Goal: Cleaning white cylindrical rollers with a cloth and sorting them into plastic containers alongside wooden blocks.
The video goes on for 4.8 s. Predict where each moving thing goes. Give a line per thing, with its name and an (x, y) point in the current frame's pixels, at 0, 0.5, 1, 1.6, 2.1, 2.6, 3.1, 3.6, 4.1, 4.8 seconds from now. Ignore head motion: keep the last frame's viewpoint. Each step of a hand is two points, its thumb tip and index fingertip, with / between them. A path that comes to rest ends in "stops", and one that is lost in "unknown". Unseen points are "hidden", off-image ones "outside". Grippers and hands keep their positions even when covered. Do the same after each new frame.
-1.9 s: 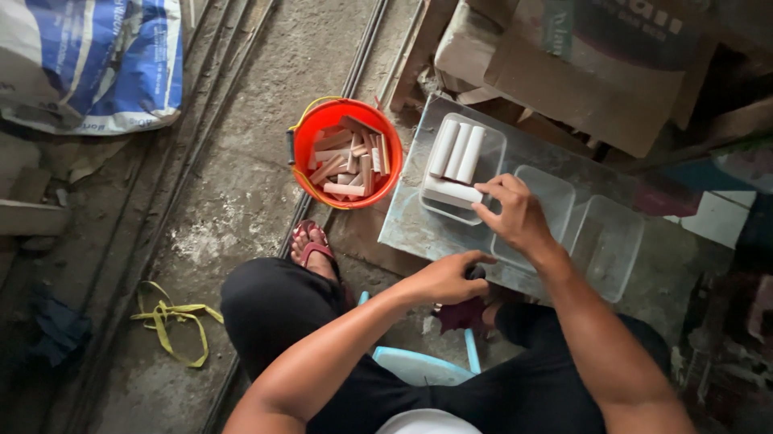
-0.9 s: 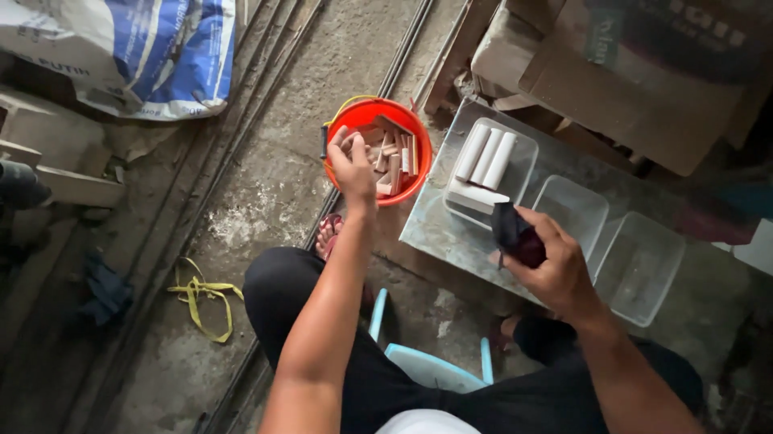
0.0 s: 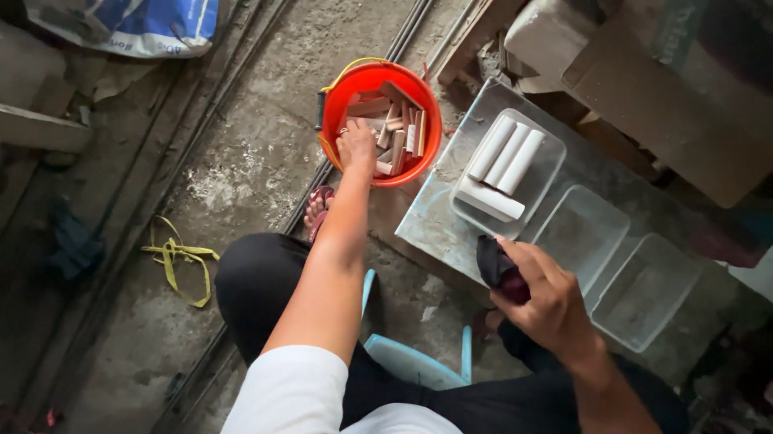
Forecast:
dark maroon cloth: (501, 270) (533, 256) (546, 251) (510, 248) (515, 244) (490, 261) (481, 268) (478, 266) (474, 271) (521, 228)
white roller: hidden (371, 85) (479, 172) (492, 219) (482, 263) (496, 216) (490, 219) (490, 220) (489, 222) (488, 253)
left hand: (366, 129)/(361, 130) (378, 86)/(375, 78) (479, 140)/(507, 136) (473, 195)/(509, 190) (462, 195)/(522, 206) (458, 186)/(516, 194) (457, 184)/(511, 192) (457, 187)/(511, 195) (452, 185)/(514, 194) (465, 194)/(521, 208)
right hand: (481, 284)/(499, 241) (515, 269)/(538, 227) (528, 264)/(557, 226) (493, 266)/(509, 223) (493, 259)/(508, 228) (471, 274)/(481, 240) (461, 280)/(471, 247) (460, 280)/(470, 246) (459, 287)/(470, 251) (504, 240)/(518, 211)

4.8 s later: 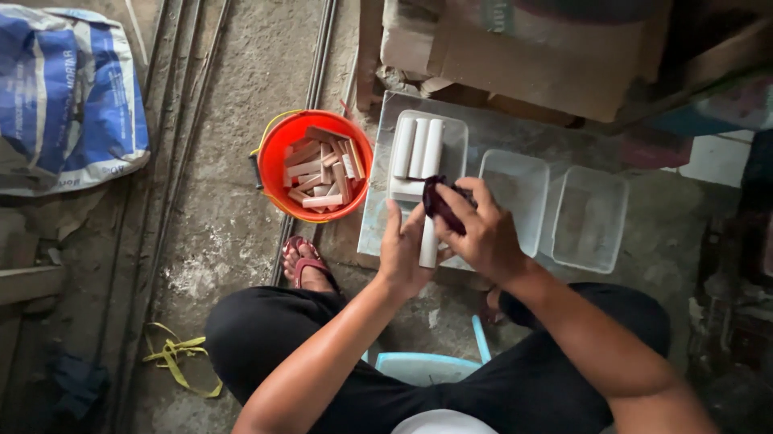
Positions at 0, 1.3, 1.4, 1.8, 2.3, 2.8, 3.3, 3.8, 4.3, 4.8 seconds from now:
dark maroon cloth: (444, 206) (488, 192) (461, 205) (463, 216) (445, 204) (435, 280) (435, 267) (474, 229) (465, 222) (463, 229)
white roller: (429, 239) (433, 232) (432, 235) (428, 222) (422, 225) (402, 214) (418, 229) (446, 193) (433, 190) (425, 189)
left hand: (388, 196)/(441, 190) (428, 210)/(451, 189) (425, 209)/(444, 188) (422, 203)/(436, 178) (417, 202)/(434, 186) (398, 195)/(396, 181) (401, 220)/(391, 211) (438, 303)/(425, 299) (307, 254)/(300, 247) (309, 251)/(302, 247)
right hand: (437, 222)/(435, 193) (488, 189)/(485, 182) (459, 218)/(459, 186) (457, 213)/(461, 191) (442, 219)/(442, 189) (422, 262)/(421, 237) (430, 246)/(434, 230) (462, 208)/(460, 187) (447, 203)/(449, 181) (453, 210)/(459, 193)

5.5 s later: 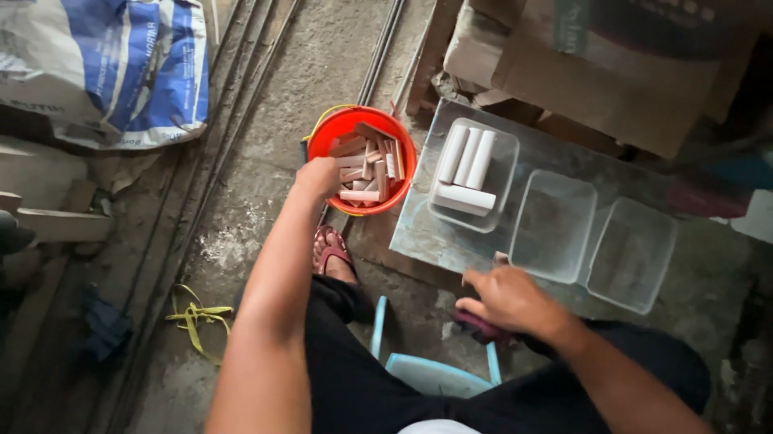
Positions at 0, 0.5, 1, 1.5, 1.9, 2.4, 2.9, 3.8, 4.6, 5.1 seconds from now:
dark maroon cloth: (481, 325) (472, 338) (474, 331) (474, 307) (483, 277) (488, 292) (490, 285) (470, 252) (471, 251) (497, 235)
white roller: hidden hidden hidden (377, 118) (435, 229) (441, 263) (450, 257) (473, 230) (477, 233) (468, 255)
white roller: hidden hidden hidden (362, 110) (423, 213) (406, 233) (421, 245) (446, 267) stops
left hand: (335, 177)/(334, 176) (351, 159)/(348, 137) (344, 163)/(345, 155) (378, 122)/(367, 118) (433, 227)/(435, 216) (421, 222)/(422, 225) (417, 201)/(430, 215) (458, 270)/(470, 271) (459, 275)/(474, 265) (459, 270)/(478, 254)
right hand: (463, 302)/(470, 288) (454, 316)/(469, 298) (456, 312)/(469, 296) (451, 271)/(446, 273) (479, 244)/(476, 214) (474, 254)/(468, 249) (481, 247)/(474, 243) (469, 250)/(470, 236) (476, 246)/(485, 245) (499, 230)/(506, 232)

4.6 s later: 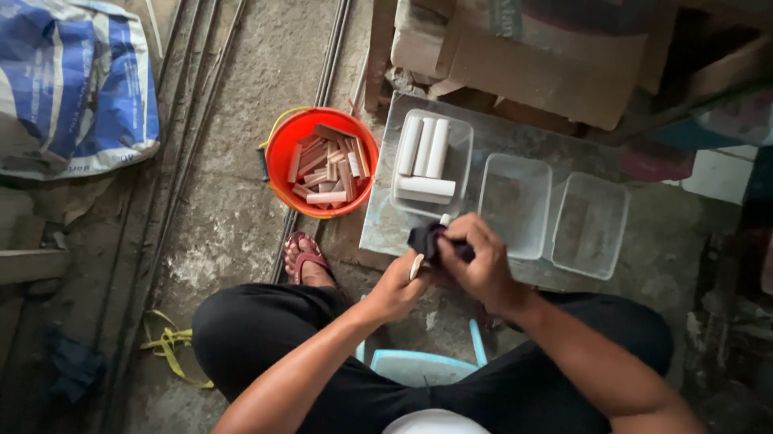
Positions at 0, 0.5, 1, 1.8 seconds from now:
dark maroon cloth: (437, 242) (461, 223) (448, 231) (490, 215)
white roller: (443, 223) (436, 246) (432, 251) (438, 237)
white roller: (417, 266) (413, 264) (415, 259) (410, 252)
left hand: (430, 266)/(444, 255) (430, 262)/(446, 243) (432, 263)/(446, 246) (432, 250)/(447, 220)
right hand: (442, 237)/(450, 234) (463, 218)/(470, 219) (452, 226)/(461, 228) (499, 197)/(500, 196)

